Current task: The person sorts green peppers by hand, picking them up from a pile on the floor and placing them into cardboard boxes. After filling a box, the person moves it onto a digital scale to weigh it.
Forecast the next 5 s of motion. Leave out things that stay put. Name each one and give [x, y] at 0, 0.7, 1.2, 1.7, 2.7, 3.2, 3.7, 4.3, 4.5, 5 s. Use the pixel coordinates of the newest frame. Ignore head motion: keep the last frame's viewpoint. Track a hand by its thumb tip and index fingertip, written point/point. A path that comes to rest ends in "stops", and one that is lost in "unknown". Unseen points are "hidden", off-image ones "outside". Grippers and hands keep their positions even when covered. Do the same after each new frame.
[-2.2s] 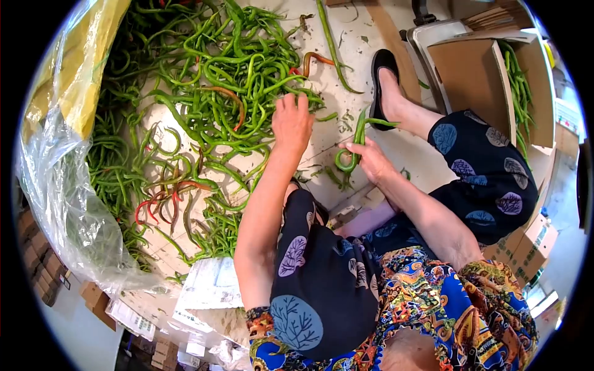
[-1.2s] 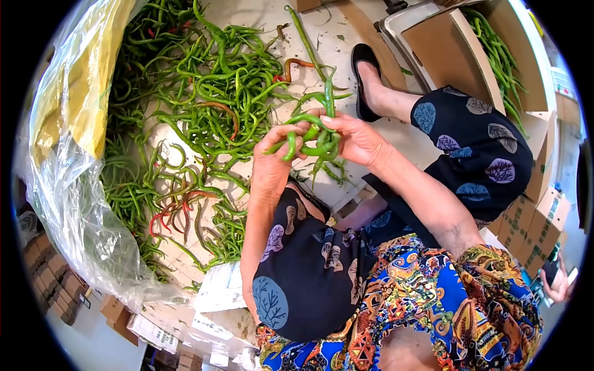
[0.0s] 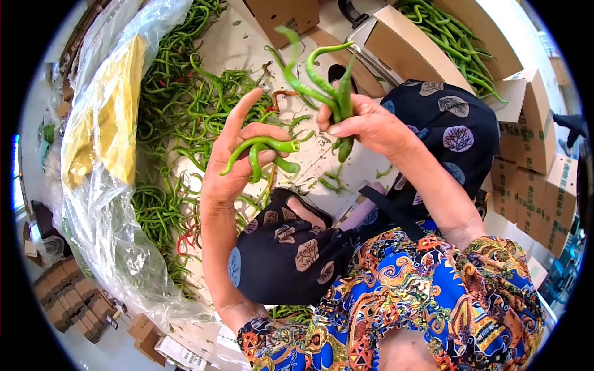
small bunch of green peppers: [338, 102] [317, 110] [504, 24] [490, 57] hidden hidden hidden hidden hidden hidden
left hand: [276, 155]/[260, 95] [269, 147]/[268, 127] [194, 239]/[197, 238] [235, 292]/[236, 294] unknown
right hand: [334, 132]/[320, 117] [303, 134]/[292, 122] [500, 29]/[480, 17] [503, 64]/[497, 55] unknown

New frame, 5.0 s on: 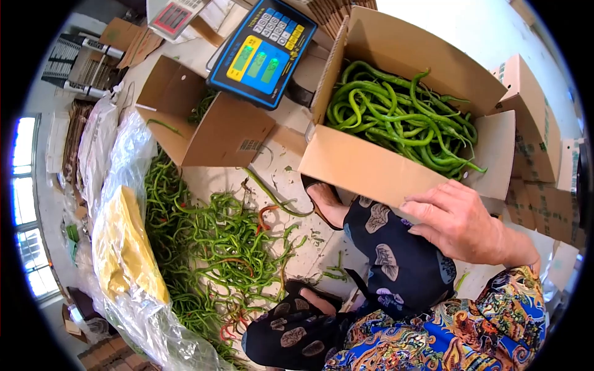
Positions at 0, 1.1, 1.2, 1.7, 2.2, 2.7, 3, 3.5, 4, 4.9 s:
curved orange-brown pepper: hidden [233, 259] [233, 259] [230, 273] [216, 293] hidden hidden hidden hidden hidden
bent red-brown pepper: [262, 211] [262, 211] [262, 211] [265, 219] [225, 290] hidden hidden hidden hidden hidden
thin orange-yellow pepper: hidden [284, 271] [284, 271] [284, 271] [284, 271] [284, 271] [284, 271] [284, 271] [284, 271] [276, 292]
bunch of slender green peppers: hidden hidden hidden hidden hidden hidden [236, 306] [254, 305] [284, 264] [278, 242]
left hand: [296, 329]/[296, 327] [244, 274]/[242, 273] [248, 262]/[244, 263] [250, 278]/[243, 277] [233, 297]/[226, 295] [226, 330]/[229, 326] [242, 308]/[242, 308] [249, 314]/[252, 310] [282, 311]/[278, 310] [269, 307]/[268, 303]
right hand: [419, 230]/[412, 209] [278, 272]/[276, 265] [282, 262]/[282, 257] [264, 214]/[258, 214] [227, 281]/[215, 281] [265, 217]/[271, 209] [259, 236]/[262, 231] [272, 315]/[265, 304] [288, 281]/[289, 279] [273, 246]/[279, 249]

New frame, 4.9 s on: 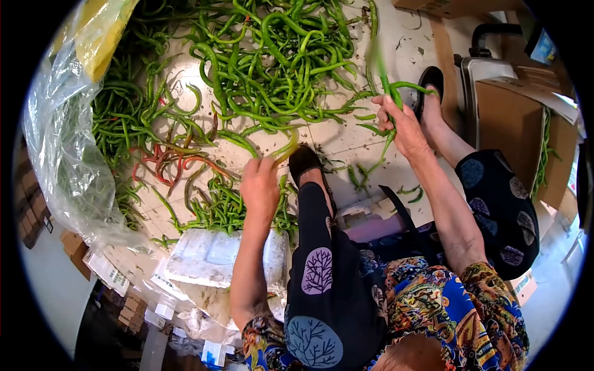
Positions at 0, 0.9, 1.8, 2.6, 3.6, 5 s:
bunch of slender green peppers: [392, 97] [303, 58] [358, 40] [332, 23] [568, 214] [577, 190]
large bunch of curly green peppers: hidden hidden [244, 65] [255, 33] hidden [421, 302]
left hand: [271, 168]/[274, 160] [290, 92]/[260, 82] [249, 79]/[245, 73] [294, 67]/[275, 46] unknown
right hand: [386, 96]/[373, 104] [292, 76]/[294, 70] [343, 54]/[344, 54] [316, 66]/[309, 24] [571, 216]/[573, 204] [574, 194]/[570, 175]

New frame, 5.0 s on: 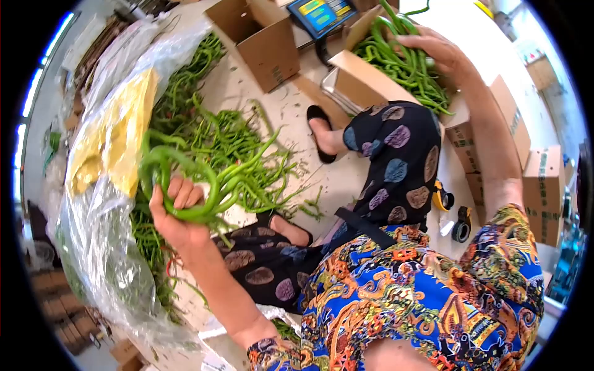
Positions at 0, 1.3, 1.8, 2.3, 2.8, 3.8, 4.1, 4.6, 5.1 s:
large bunch of curly green peppers: [190, 184] hidden [188, 184] [189, 184] [193, 183] [226, 162] [220, 171] [238, 162] [246, 155]
pair of curved green peppers: hidden hidden [238, 183] [246, 139] [247, 162] [293, 121] [416, 10] [434, 86] hidden
left hand: [154, 187]/[163, 173] [169, 177]/[175, 163] [160, 191]/[170, 160] [162, 185]/[172, 161] [165, 185]/[175, 159] [206, 159]/[212, 142] [199, 164]/[204, 151] [221, 154]/[224, 143] [227, 152]/[232, 137]
right hand: [399, 39]/[391, 40] [71, 210]/[86, 216] [243, 146]/[252, 190] [274, 125]/[268, 146] [273, 172]/[267, 177] [316, 131]/[299, 143] [421, 31]/[402, 24] [447, 103]/[434, 88] [445, 109]/[440, 106]

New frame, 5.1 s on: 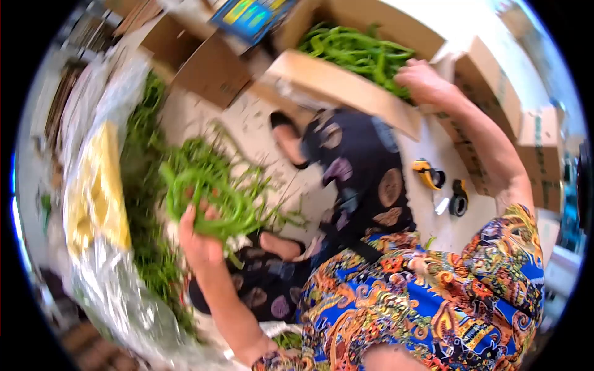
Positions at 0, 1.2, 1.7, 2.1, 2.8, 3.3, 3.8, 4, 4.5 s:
large bunch of curly green peppers: [209, 202] [201, 188] [229, 180] [241, 161] [298, 40] [392, 55] [404, 71] stops
long hooked green pepper: hidden [198, 160] [218, 139] [203, 171] [175, 200] [177, 153] [356, 19] [367, 38] [357, 42]
open cardboard box of green peppers: [357, 60] [357, 60] [357, 60] [357, 60] [357, 60] [357, 60] [372, 60] [366, 65] [364, 66]
left hand: [189, 208]/[190, 188] [238, 202]/[219, 183] [232, 200]/[219, 180] [205, 204]/[198, 186] [179, 210]/[172, 193] [196, 161]/[190, 142] [398, 3]/[388, 8] [384, 22]/[370, 25] [302, 74]/[294, 76]
right hand: [416, 89]/[409, 87] [219, 217]/[225, 188] [233, 175]/[225, 175] [245, 148]/[229, 155] [319, 15]/[280, 18] [398, 73]/[401, 57] [449, 86]/[445, 87] [449, 108]/[441, 105] [465, 108]/[443, 111]

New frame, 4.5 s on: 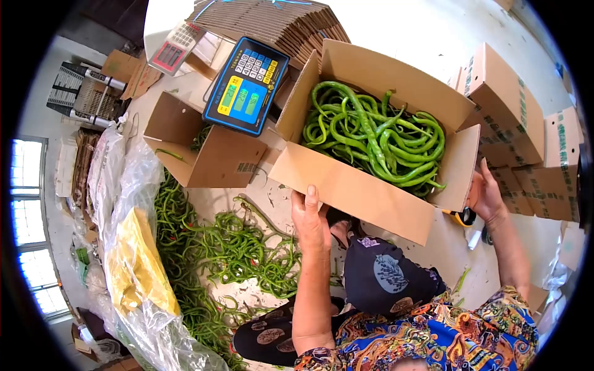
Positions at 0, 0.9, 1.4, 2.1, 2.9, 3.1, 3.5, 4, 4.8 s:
thick green pepper: hidden hidden hidden hidden [290, 257] [289, 268] [283, 284] [274, 253] [302, 235]
long curved green pepper: hidden hidden hidden hidden [266, 288] [274, 285] [278, 285] [271, 251] [300, 232]
left hand: [312, 189]/[306, 175] [299, 200]/[317, 191] [225, 275]/[221, 269] [257, 278]/[252, 278] [270, 294]/[265, 296] [280, 293]/[279, 295] [280, 295]/[285, 293] [287, 278]/[283, 271] [312, 251]/[302, 254]
right hand: [480, 162]/[458, 168] [397, 218]/[390, 217] [417, 248]/[413, 237] [290, 316]/[291, 311] [285, 262]/[285, 261] [290, 279]/[289, 277] [289, 305]/[287, 297] [277, 269]/[275, 265] [296, 248]/[293, 245]

